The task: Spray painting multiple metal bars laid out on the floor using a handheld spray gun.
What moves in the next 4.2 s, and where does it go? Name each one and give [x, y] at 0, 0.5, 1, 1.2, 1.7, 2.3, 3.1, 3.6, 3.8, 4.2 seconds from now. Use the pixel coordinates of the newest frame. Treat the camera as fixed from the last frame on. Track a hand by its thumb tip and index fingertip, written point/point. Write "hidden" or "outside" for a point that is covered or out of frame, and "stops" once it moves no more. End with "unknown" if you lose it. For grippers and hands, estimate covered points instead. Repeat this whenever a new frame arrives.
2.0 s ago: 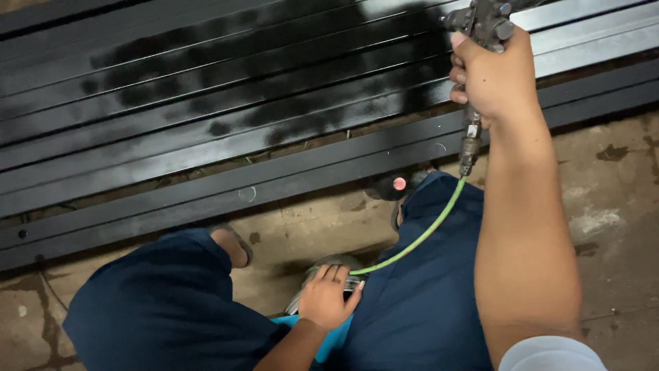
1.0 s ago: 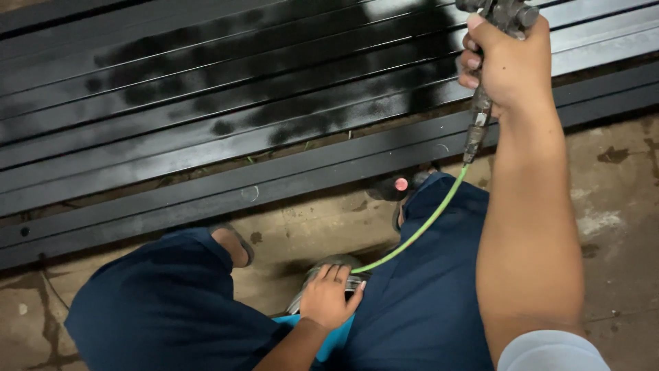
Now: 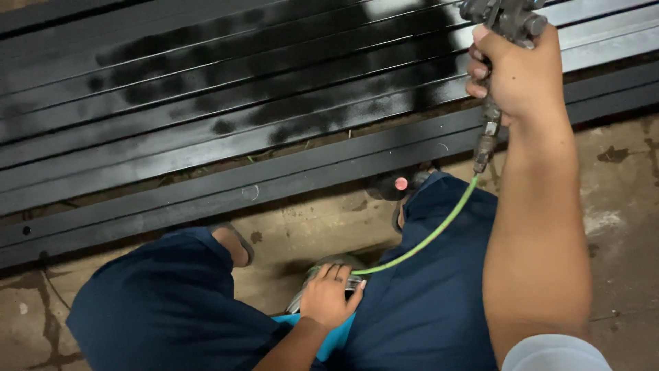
gray metal spray gun with green hose: [506, 26] [494, 15] [488, 9] [491, 19] [509, 4] [499, 1] [496, 3] [488, 13] [480, 23] [484, 3]
right hand: [477, 30]/[491, 40] [468, 9]/[489, 4] [459, 12]/[470, 21] [462, 29]/[474, 40] [477, 5]/[505, 13] [475, 1]/[460, 6] [467, 8]/[468, 25] [458, 25]/[459, 38] [451, 35]/[453, 48] [454, 10]/[455, 29]

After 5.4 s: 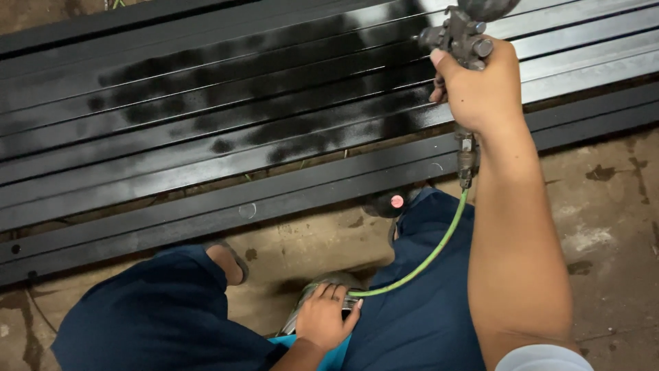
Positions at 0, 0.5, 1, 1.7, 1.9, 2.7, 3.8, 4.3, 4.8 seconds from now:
gray metal spray gun with green hose: [465, 41] [451, 42] [469, 41] [470, 31] [463, 32] [460, 29] [449, 28] [425, 30] [450, 28]
right hand: [438, 51]/[440, 63] [423, 54]/[433, 63] [443, 51]/[445, 62] [444, 37]/[447, 45] [434, 38]/[435, 52] [435, 34]/[438, 45] [423, 29]/[426, 38] [399, 36]/[407, 44] [425, 32]/[428, 38]

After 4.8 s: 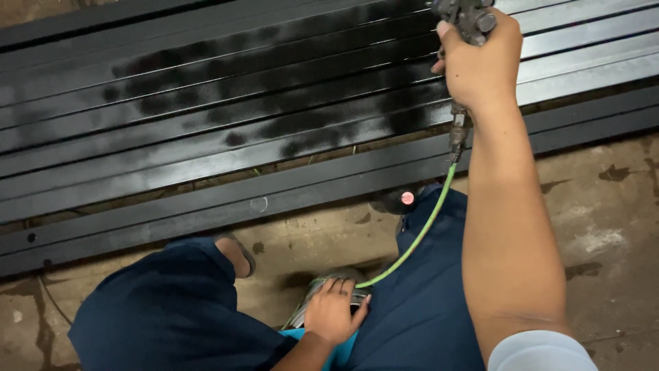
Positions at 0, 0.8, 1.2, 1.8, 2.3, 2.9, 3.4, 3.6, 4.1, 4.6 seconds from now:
gray metal spray gun with green hose: [471, 21] [454, 23] [477, 21] [471, 23] [475, 22] [435, 30] [469, 21] [478, 21] [464, 74] [473, 99]
right hand: [445, 25]/[447, 31] [428, 27]/[432, 37] [454, 19]/[448, 27] [447, 23]/[442, 29] [449, 23]/[454, 38] [409, 42]/[430, 33] [445, 31]/[449, 40] [451, 29]/[456, 41] [435, 92]/[444, 113] [442, 120]/[450, 138]

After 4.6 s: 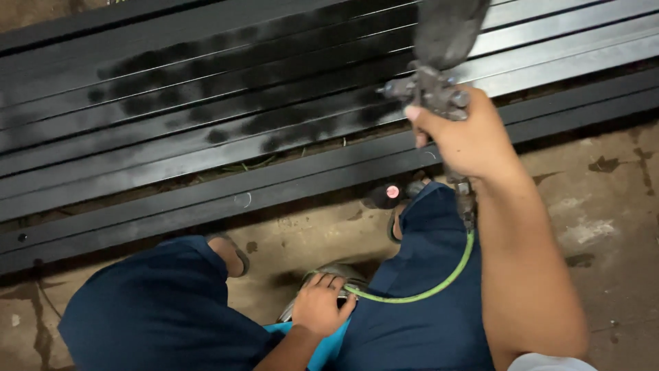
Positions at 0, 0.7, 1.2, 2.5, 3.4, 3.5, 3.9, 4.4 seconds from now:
gray metal spray gun with green hose: [438, 89] [501, 71] [544, 73] [564, 86] [573, 85] [568, 85] [558, 89] [551, 94]
left hand: [355, 294]/[343, 281] [354, 294]/[342, 285] [354, 292]/[342, 280] [353, 291]/[345, 279] [368, 243]/[361, 242] [391, 186]/[401, 186] [488, 48]/[482, 71] [477, 46]/[479, 69]
right hand: [411, 110]/[419, 127] [472, 84]/[463, 85] [518, 77]/[510, 81] [530, 92]/[528, 118] [543, 86]/[530, 93] [536, 88]/[524, 83] [525, 98]/[514, 92] [520, 104]/[513, 100]

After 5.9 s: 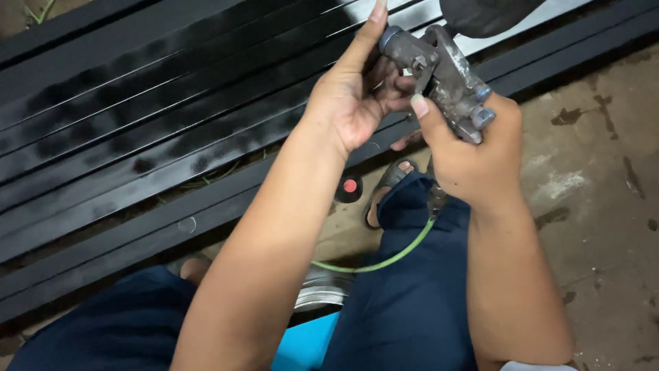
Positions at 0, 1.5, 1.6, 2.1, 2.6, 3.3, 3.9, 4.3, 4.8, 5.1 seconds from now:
gray metal spray gun with green hose: [448, 76] [442, 82] [444, 82] [521, 48] [499, 62] [504, 57] [472, 65] [489, 59] [461, 71] [483, 61]
left hand: [382, 13]/[393, 43] [378, 43]/[397, 74] [378, 45]/[399, 70] [404, 217]/[395, 227] [356, 282]/[348, 271] [350, 286]/[343, 277] [349, 289]/[342, 280] stops
right hand: [415, 96]/[411, 87] [417, 103]/[412, 90] [415, 104]/[418, 106] [492, 55]/[488, 54] [467, 68]/[467, 90] [473, 64]/[476, 82] [441, 73]/[446, 101] [459, 66]/[462, 87] [430, 79]/[437, 107] [453, 67]/[456, 94]

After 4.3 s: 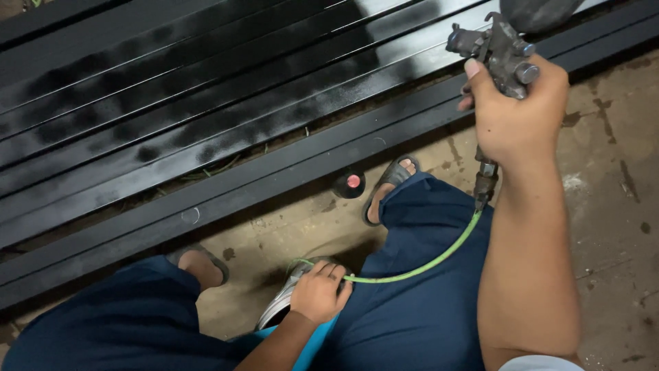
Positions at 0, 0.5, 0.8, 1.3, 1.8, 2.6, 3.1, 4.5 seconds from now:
gray metal spray gun with green hose: [504, 54] [476, 65] [497, 56] [505, 51] [477, 57] [467, 46] [489, 34] [472, 61]
right hand: [472, 60]/[475, 81] [444, 73]/[449, 100] [466, 61]/[468, 88] [476, 57]/[480, 76] [444, 66]/[449, 87] [435, 55]/[442, 75] [457, 40]/[465, 55] [444, 70]/[449, 92]

